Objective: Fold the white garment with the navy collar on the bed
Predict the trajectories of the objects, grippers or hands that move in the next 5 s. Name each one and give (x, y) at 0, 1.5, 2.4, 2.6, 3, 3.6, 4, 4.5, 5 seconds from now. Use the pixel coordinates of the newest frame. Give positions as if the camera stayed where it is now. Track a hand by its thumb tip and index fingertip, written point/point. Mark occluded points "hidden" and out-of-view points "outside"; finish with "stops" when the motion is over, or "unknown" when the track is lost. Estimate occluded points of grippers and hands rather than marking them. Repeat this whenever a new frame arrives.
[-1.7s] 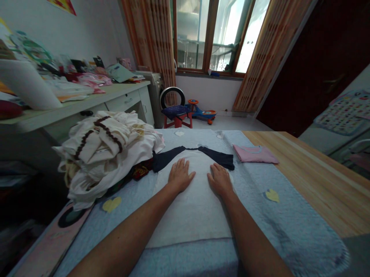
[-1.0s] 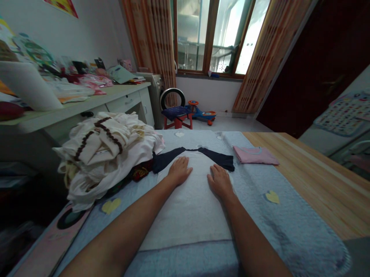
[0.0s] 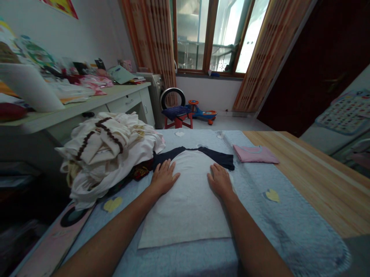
left hand: (179, 173)/(175, 163) (171, 185)/(173, 175) (183, 197)/(184, 182) (183, 198)/(184, 181) (180, 191)/(178, 177) (183, 197)/(185, 183) (186, 212)/(189, 191) (173, 209)/(177, 192) (176, 213)/(177, 193)
right hand: (209, 174)/(211, 166) (176, 194)/(177, 178) (197, 185)/(201, 172) (207, 179)/(212, 168) (212, 182)/(217, 172) (214, 197)/(215, 183) (202, 202)/(203, 186) (178, 218)/(180, 195) (190, 217)/(192, 195)

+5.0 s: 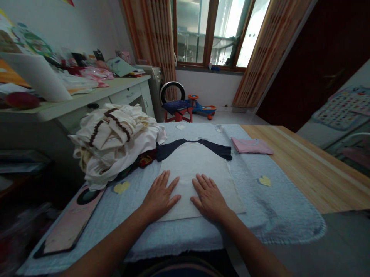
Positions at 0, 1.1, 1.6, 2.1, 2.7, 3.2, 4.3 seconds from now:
left hand: (178, 196)/(179, 179) (177, 194)/(177, 179) (185, 188)/(185, 173) (185, 177)/(182, 165) (187, 176)/(186, 164) (186, 173)/(184, 162) (184, 161)/(179, 153)
right hand: (191, 198)/(192, 181) (217, 189)/(223, 177) (199, 188)/(200, 174) (195, 182)/(197, 171) (201, 166)/(203, 157) (210, 163)/(214, 156) (217, 164)/(216, 160)

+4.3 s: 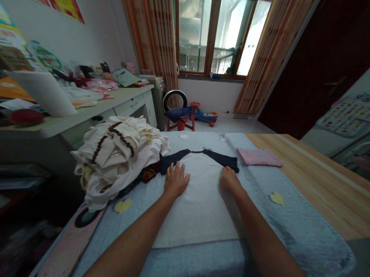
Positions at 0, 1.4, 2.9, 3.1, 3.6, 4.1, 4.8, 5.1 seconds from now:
left hand: (188, 175)/(183, 165) (187, 175)/(183, 165) (182, 174)/(181, 165) (173, 173)/(173, 165) (169, 169)/(169, 163) (167, 169)/(167, 166) (166, 168)/(162, 164) (167, 169)/(165, 162)
right hand: (224, 177)/(222, 172) (199, 162)/(202, 155) (191, 167)/(192, 160) stops

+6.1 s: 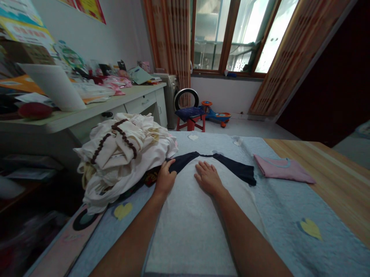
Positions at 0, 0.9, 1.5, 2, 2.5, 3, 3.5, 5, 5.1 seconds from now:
white T-shirt with navy sleeves and collar: (205, 205) (204, 203) (204, 202) (205, 204) (206, 205) (209, 206) (215, 206) (219, 205) (219, 205)
left hand: (174, 172)/(176, 160) (176, 169)/(177, 156) (180, 171)/(181, 156) (178, 177)/(179, 160) (169, 211)/(166, 212) (172, 213)/(171, 217) (178, 253)/(182, 221) (192, 276)/(196, 269) (196, 272)/(197, 264)
right hand: (196, 175)/(195, 166) (181, 166)/(183, 156) (192, 158)/(187, 156) (191, 168)/(193, 156) (195, 165)/(190, 164) (196, 165)/(194, 159) (199, 164)/(194, 160) (203, 161)/(199, 156) (202, 163)/(199, 157)

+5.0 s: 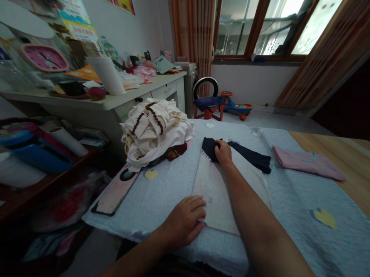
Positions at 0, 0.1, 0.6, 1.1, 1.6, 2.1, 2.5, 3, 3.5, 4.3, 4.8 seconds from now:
left hand: (202, 225)/(205, 221) (205, 222)/(206, 218) (207, 194)/(209, 178) (210, 161)/(209, 152) (208, 147)/(209, 143) (210, 153)/(209, 146) (212, 155)/(210, 146) (209, 149)/(209, 143) (214, 160)/(212, 152) (217, 170)/(218, 161) (209, 153)/(211, 148)
right hand: (217, 146)/(214, 141) (217, 148)/(214, 143) (218, 148)/(215, 143) (218, 148)/(217, 142) (219, 149)/(220, 142) (219, 150)/(221, 142) (222, 151)/(223, 145) (221, 150)/(222, 144) (217, 151)/(214, 145) (221, 148)/(221, 147) (222, 146)/(222, 143)

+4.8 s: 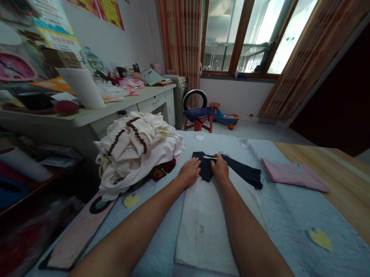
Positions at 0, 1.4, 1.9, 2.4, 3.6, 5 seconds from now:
left hand: (200, 169)/(201, 162) (200, 169)/(200, 160) (198, 166)/(199, 159) (191, 161)/(190, 161) (193, 157)/(197, 156) (204, 202)/(203, 185)
right hand: (213, 161)/(213, 157) (210, 175)/(209, 164) (207, 173)/(205, 165) unknown

